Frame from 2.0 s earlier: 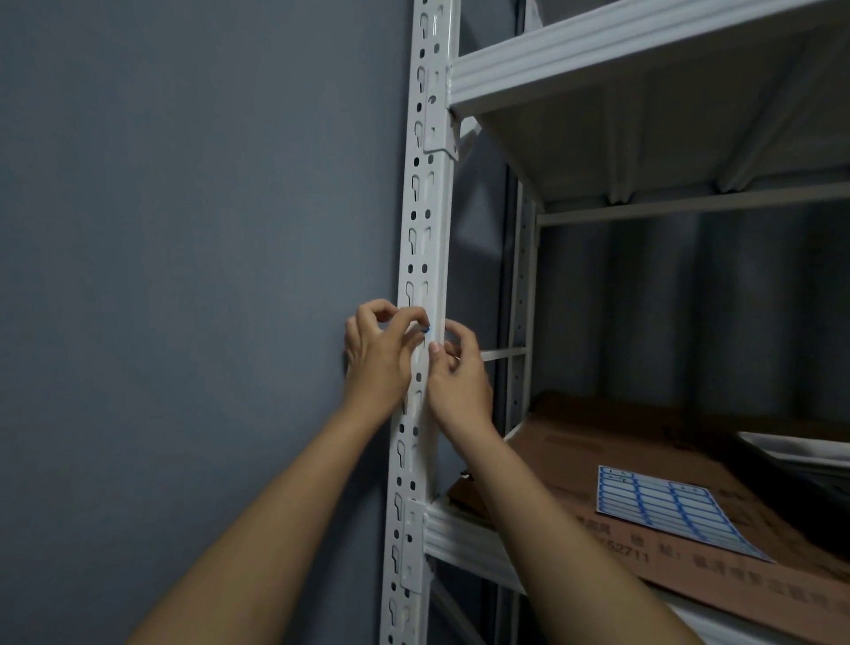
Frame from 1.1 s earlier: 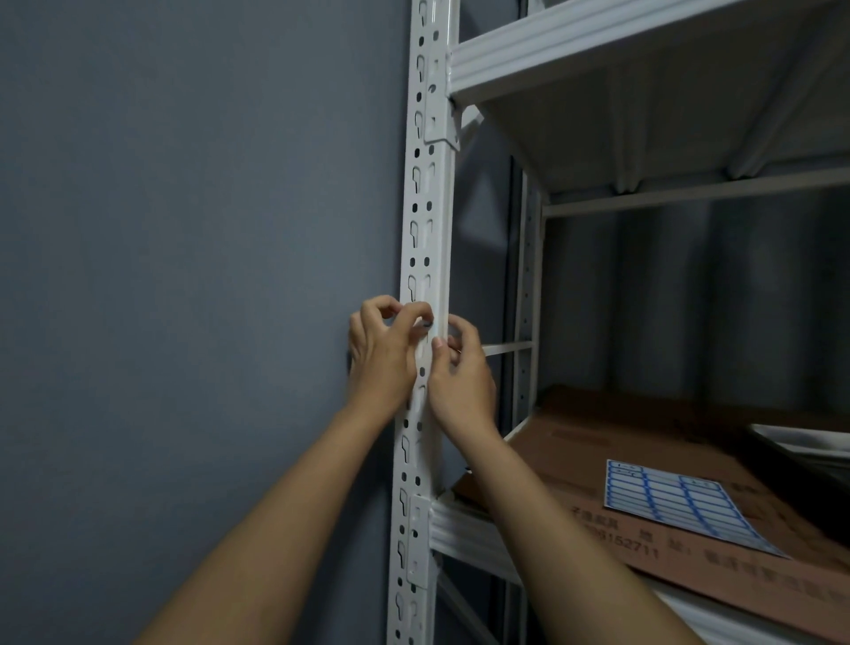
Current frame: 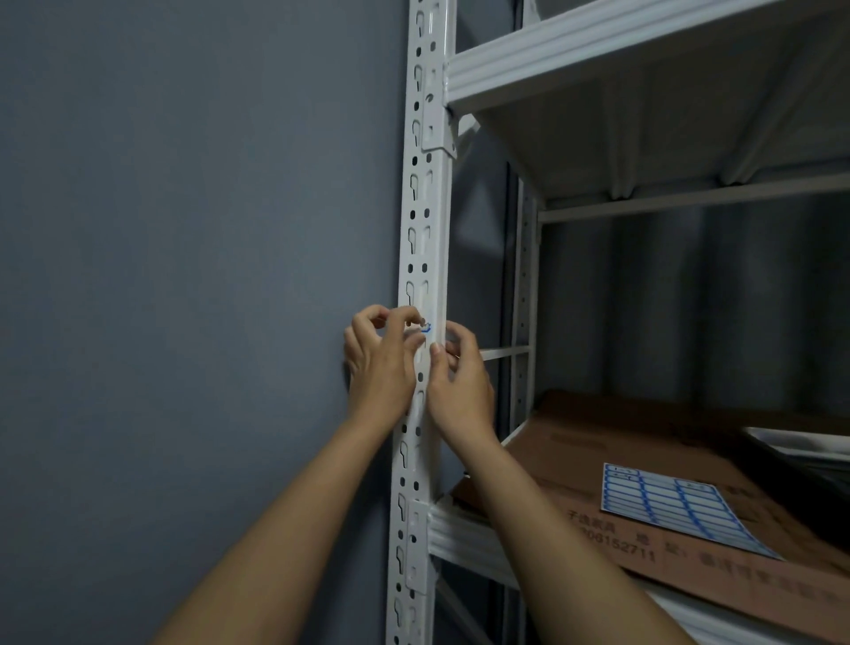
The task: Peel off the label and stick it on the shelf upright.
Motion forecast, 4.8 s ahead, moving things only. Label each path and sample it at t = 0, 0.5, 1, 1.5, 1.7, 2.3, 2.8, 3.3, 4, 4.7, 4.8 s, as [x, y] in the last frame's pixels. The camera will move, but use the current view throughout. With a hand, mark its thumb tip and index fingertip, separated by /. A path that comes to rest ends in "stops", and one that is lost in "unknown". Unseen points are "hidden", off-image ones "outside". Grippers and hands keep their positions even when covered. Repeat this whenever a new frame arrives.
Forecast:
small crumpled label scrap: [425, 327] [425, 327] [425, 327] [426, 327] [427, 327] [429, 326] [427, 329] [425, 328] [418, 335] [410, 344] [417, 348]
left hand: [415, 331]/[415, 316] [413, 333]/[422, 323] [417, 334]/[424, 303] [419, 331]/[421, 324] [419, 323]/[417, 324] [417, 323]/[411, 324] [418, 329]/[415, 325] [417, 329]/[415, 325] [419, 332]/[415, 330] [397, 340]/[411, 340] [402, 349]/[418, 348]
right hand: [435, 342]/[441, 320] [434, 343]/[442, 322] [435, 345]/[441, 323] [436, 343]/[441, 323] [434, 344]/[440, 323] [434, 343]/[440, 323] [435, 343]/[441, 322] [437, 344]/[441, 323] [436, 343]/[442, 322] [436, 357]/[434, 326] [428, 353]/[422, 342]

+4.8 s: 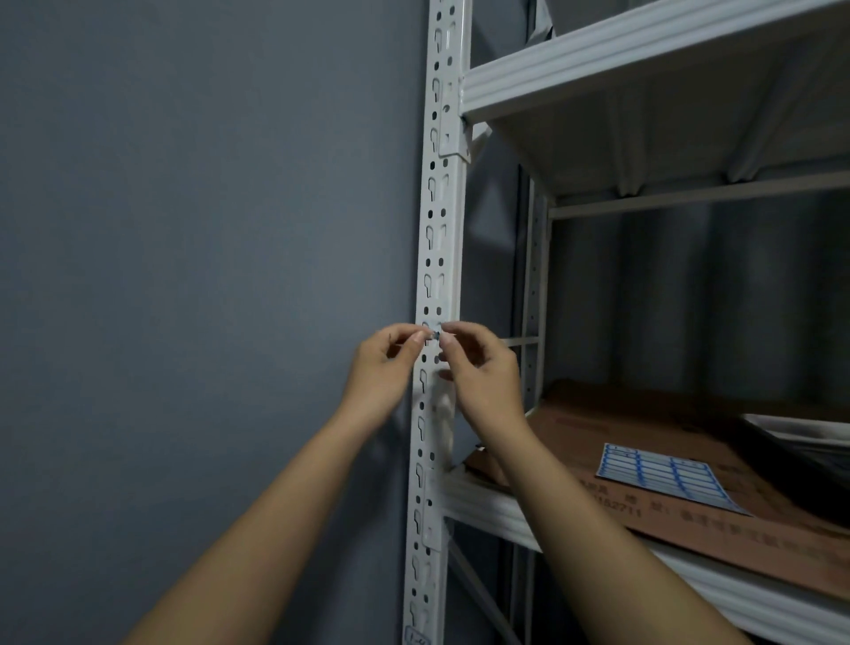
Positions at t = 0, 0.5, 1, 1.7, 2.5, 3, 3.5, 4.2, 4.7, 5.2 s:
small crumpled label scrap: [434, 332] [431, 398] [438, 406] [461, 403] [465, 408] [466, 405] [546, 399] hidden hidden hidden
left hand: [421, 333]/[435, 333] [422, 389]/[433, 394] [436, 380]/[440, 411] [456, 386]/[463, 401] [462, 397]/[470, 410] [462, 390]/[472, 405] [537, 393]/[547, 405] [727, 420]/[737, 412] [749, 417]/[773, 425] [776, 396]/[777, 435]
right hand: [443, 337]/[439, 328] [437, 400]/[435, 404] [444, 410]/[440, 406] [467, 404]/[483, 381] [473, 409]/[483, 373] [476, 411]/[477, 377] [547, 408]/[552, 381] [766, 408]/[747, 388] outside outside

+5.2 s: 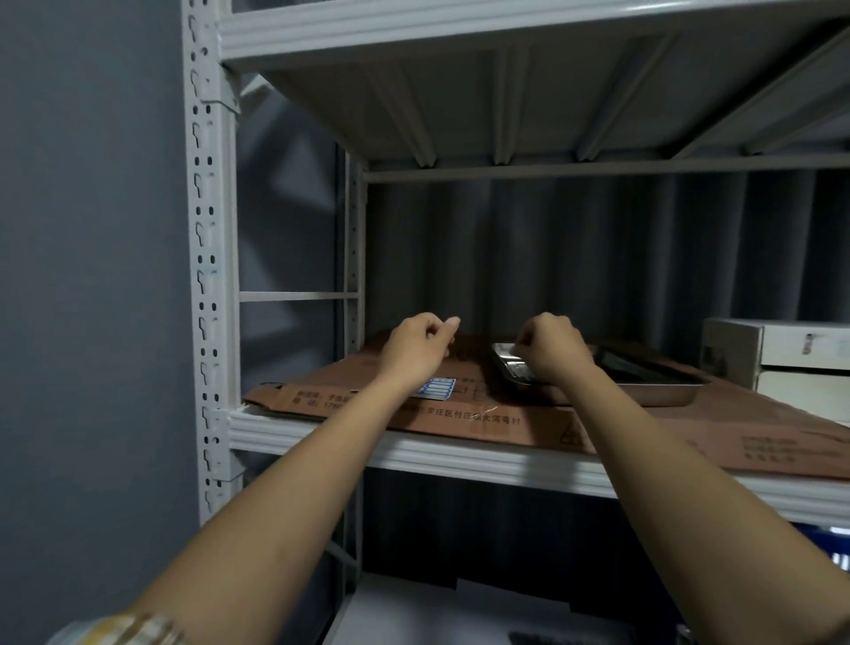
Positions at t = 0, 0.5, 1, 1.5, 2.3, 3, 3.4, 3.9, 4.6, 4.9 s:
blue-and-white label sheet: [434, 388] [434, 388] [449, 387] [398, 399] [358, 406] [259, 445] [237, 464] [201, 485] [211, 470] [247, 438]
blue-bordered label marked 1-3: hidden hidden hidden hidden [314, 326] [314, 326] [248, 356] [227, 371] [250, 349] [300, 316]
left hand: [454, 315]/[452, 341] [356, 349]/[367, 337] [241, 369]/[258, 367] [314, 375]/[327, 425] [296, 428]/[289, 418] [226, 365]/[235, 353] [230, 379]/[241, 373] [219, 375]/[223, 376] [229, 366]/[233, 367] [230, 338]/[223, 334]
right hand: [522, 347]/[515, 346] [401, 362]/[399, 361] [351, 383]/[356, 383] [345, 441]/[344, 438] [376, 377]/[399, 341] [276, 376]/[281, 350] [236, 379]/[246, 362] [222, 373]/[221, 370] [253, 355]/[248, 361] [311, 311]/[303, 318]

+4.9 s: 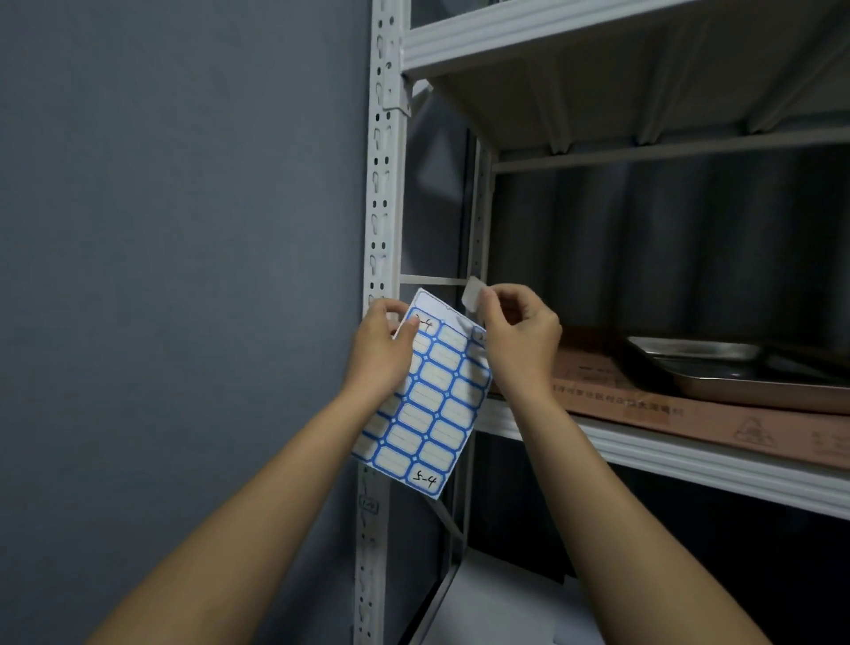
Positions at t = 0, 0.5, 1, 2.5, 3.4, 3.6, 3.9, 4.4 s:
blue-and-white label sheet: [428, 395] [541, 335] [544, 366] stops
blue-bordered label marked 1-3: [473, 294] [543, 270] [538, 288] [362, 273] [377, 247] stops
left hand: [415, 310]/[411, 307] [509, 283]/[510, 276] [522, 276]/[530, 288] [345, 263]/[343, 273] [365, 243]/[358, 241] [366, 239]/[365, 241] stops
right hand: [489, 288]/[482, 294] [562, 259]/[556, 266] [548, 278]/[546, 282] [368, 274]/[368, 271] [380, 240]/[388, 221] stops

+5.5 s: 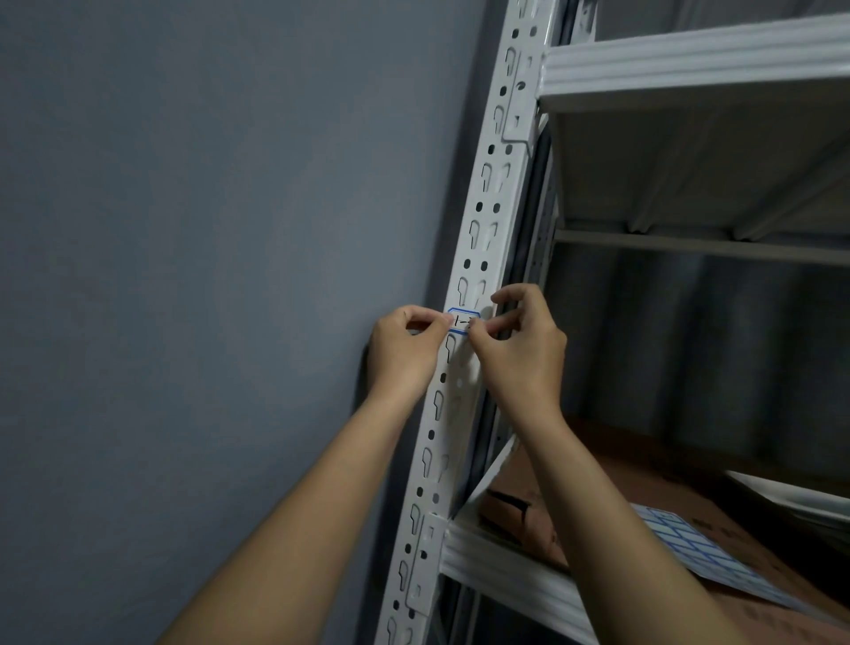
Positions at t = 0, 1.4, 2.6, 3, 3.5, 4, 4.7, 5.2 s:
left hand: [450, 309]/[447, 318] [436, 328]/[441, 324] [445, 338]/[465, 320] [440, 344]/[459, 320] [438, 341]/[459, 319] [438, 345]/[460, 327] [436, 369]/[457, 330] [443, 372]/[456, 324]
right hand: [475, 317]/[491, 297] [447, 301]/[511, 284] [464, 324]/[524, 261] [452, 325]/[528, 258] [445, 300]/[504, 277] [501, 350]/[493, 266] [487, 391]/[440, 335] [481, 396]/[435, 327]

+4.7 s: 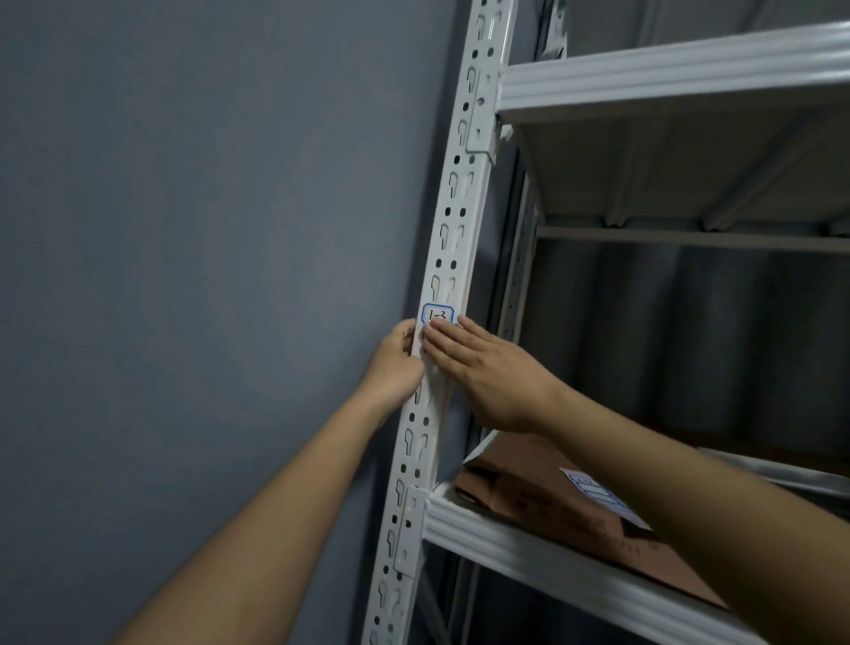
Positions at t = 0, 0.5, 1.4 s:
right hand: [458, 376]/[415, 328] [454, 381]/[410, 320] [478, 398]/[437, 337]

